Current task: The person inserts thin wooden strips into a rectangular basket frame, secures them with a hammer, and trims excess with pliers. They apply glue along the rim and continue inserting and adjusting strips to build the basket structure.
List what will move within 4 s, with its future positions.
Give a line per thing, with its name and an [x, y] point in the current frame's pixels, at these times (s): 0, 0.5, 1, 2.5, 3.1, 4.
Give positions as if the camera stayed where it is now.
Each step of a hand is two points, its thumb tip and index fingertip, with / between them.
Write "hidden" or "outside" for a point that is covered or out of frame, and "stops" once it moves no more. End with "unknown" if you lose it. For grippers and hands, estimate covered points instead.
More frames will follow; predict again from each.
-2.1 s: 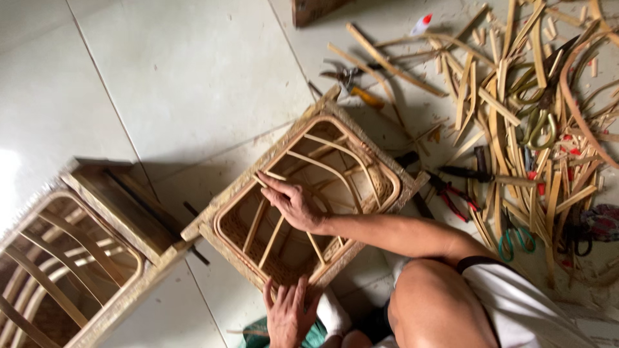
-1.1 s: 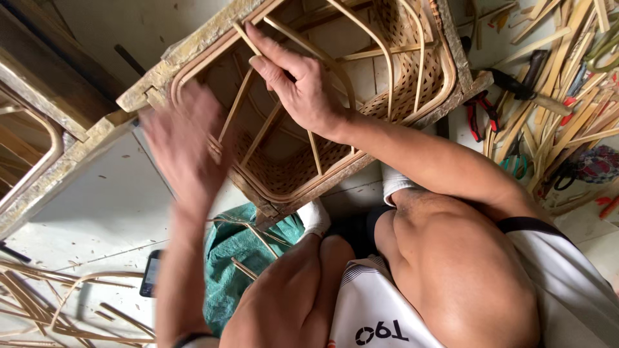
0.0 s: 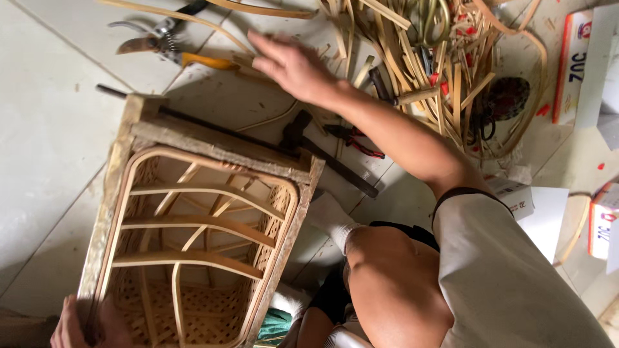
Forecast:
thin curved wooden strip: hidden hidden hidden [237, 274] [235, 274] [177, 294]

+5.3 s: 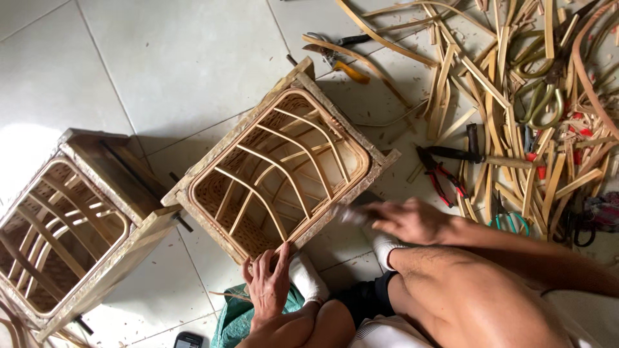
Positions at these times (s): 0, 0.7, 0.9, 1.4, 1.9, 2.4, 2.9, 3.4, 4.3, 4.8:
dark hammer: [369, 216] [306, 262] [272, 270] [205, 224] [177, 195] [215, 149] [259, 111] [242, 129] [273, 106] [310, 86]
left hand: [286, 262]/[287, 243] [239, 269]/[247, 251] [236, 277]/[250, 253] [254, 268]/[261, 251] [275, 257]/[257, 244] [202, 257]/[202, 246] [211, 144]/[215, 162] [195, 174]/[186, 165] [216, 180]/[200, 149] [230, 165]/[212, 173]
right hand: [379, 223]/[372, 205] [338, 263]/[313, 243] [308, 273]/[285, 251] [245, 226]/[230, 205] [212, 198]/[202, 180] [243, 158]/[239, 152] [290, 124]/[294, 124] [275, 144]/[264, 128] [303, 117]/[309, 121] [336, 101]/[336, 99]

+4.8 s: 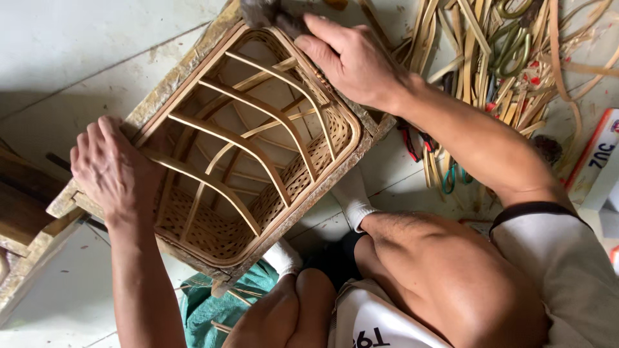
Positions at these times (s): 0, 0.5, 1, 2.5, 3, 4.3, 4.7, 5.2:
dark hammer: [280, 18] [240, 7] [376, 92] [388, 149] [304, 242] [126, 225] [164, 157] [320, 114]
left hand: [149, 125]/[122, 139] [131, 143]/[92, 136] [243, 249]/[246, 235] [221, 263]/[183, 274] [196, 258]/[189, 241] [235, 232]/[206, 220] [217, 232]/[202, 219] [218, 225]/[201, 213]
right hand: [310, 41]/[306, 35] [267, 32]/[265, 37] [375, 112]/[367, 103] [400, 164]/[397, 151] [338, 232]/[310, 214] [185, 198]/[158, 179] [200, 140]/[195, 128] [148, 155]/[178, 155]

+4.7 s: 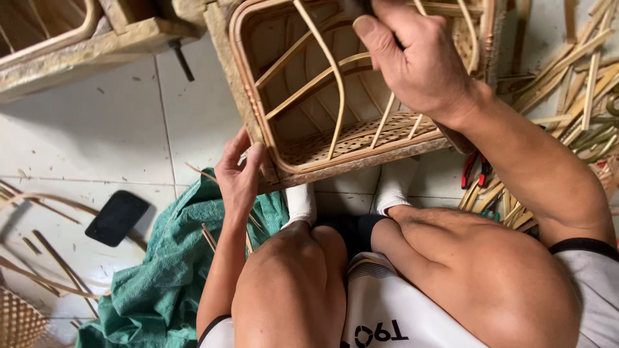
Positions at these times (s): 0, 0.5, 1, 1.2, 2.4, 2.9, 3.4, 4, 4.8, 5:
dark hammer: [360, 6] [489, 68] [580, 111] [499, 184] [445, 178] stops
red and black pliers: [475, 169] [475, 169] [475, 169] [475, 169] [475, 169] [475, 169] [475, 169] [551, 146] [314, 53] [308, 53]
black-bladed knife with wooden handle: [520, 152] [520, 152] [520, 152] [520, 152] [520, 152] [501, 156] hidden hidden hidden hidden
left hand: [259, 145]/[249, 125] [265, 138]/[253, 119] [247, 56]/[209, 19] [227, 24]/outside [150, 20]/outside unknown
right hand: [358, 28]/[350, 17] [288, 16]/[305, 38] [541, 134]/[529, 143] [482, 179]/[483, 180] [497, 41]/[499, 36] [471, 165]/[482, 152] [464, 172]/[482, 162] [525, 171]/[524, 171] [328, 80]/[323, 75] [320, 85]/[317, 79]

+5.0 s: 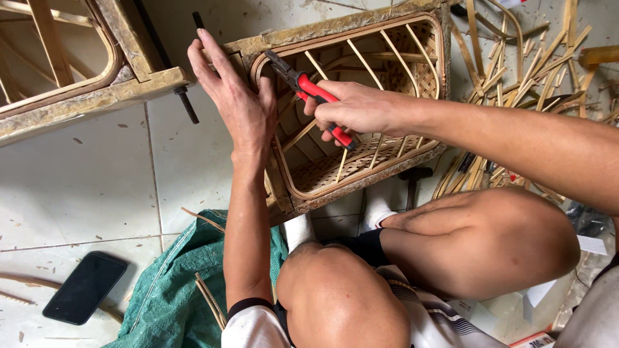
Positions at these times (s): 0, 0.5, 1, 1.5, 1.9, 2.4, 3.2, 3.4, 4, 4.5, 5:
dark hammer: [413, 184] [413, 184] [413, 184] [413, 184] [413, 184] [413, 184] [413, 184] [413, 184] [427, 195] [331, 208] [384, 174]
red and black pliers: [309, 93] [308, 93] [475, 94] [456, 72] [480, 116] [488, 135] [454, 171] [450, 163] stops
left hand: [258, 80]/[201, 35] [254, 84]/[207, 34] [258, 87]/[259, 48] [263, 116]/[262, 87] [260, 217]/[261, 202] [270, 226]/[270, 214] [257, 215]/[215, 182] [265, 213]/[233, 186] [245, 196]/[234, 179] [234, 200]/[239, 179] [268, 204]/[261, 185]
right hand: [320, 119]/[311, 115] [315, 124]/[309, 123] [444, 119]/[434, 120] [429, 85]/[421, 106] [430, 145]/[461, 118] [447, 165]/[464, 148] [436, 194]/[446, 190] [424, 189]/[430, 187] [422, 204]/[429, 192] [343, 226]/[328, 197] [397, 192]/[393, 167]

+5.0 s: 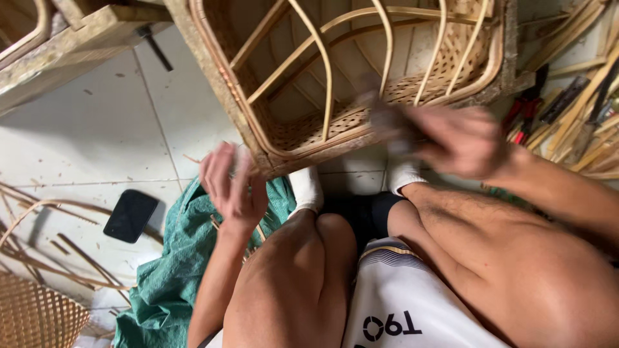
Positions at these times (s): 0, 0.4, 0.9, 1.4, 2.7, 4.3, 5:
dark hammer: [401, 128] [488, 154] [455, 153] stops
red and black pliers: [524, 108] [524, 108] [524, 108] [532, 116] [297, 137] [489, 95] [476, 103]
left hand: [258, 160]/[246, 140] [272, 161]/[277, 155] [190, 153]/[184, 140] [256, 163]/[241, 143] [295, 156]/[261, 122] [282, 182]/[256, 150] [213, 136]/[147, 115]
right hand: [420, 150]/[417, 118] [454, 211]/[460, 193] [441, 153]/[453, 143] [509, 134]/[517, 131] [345, 129]/[355, 107] [476, 135]/[479, 135] unknown

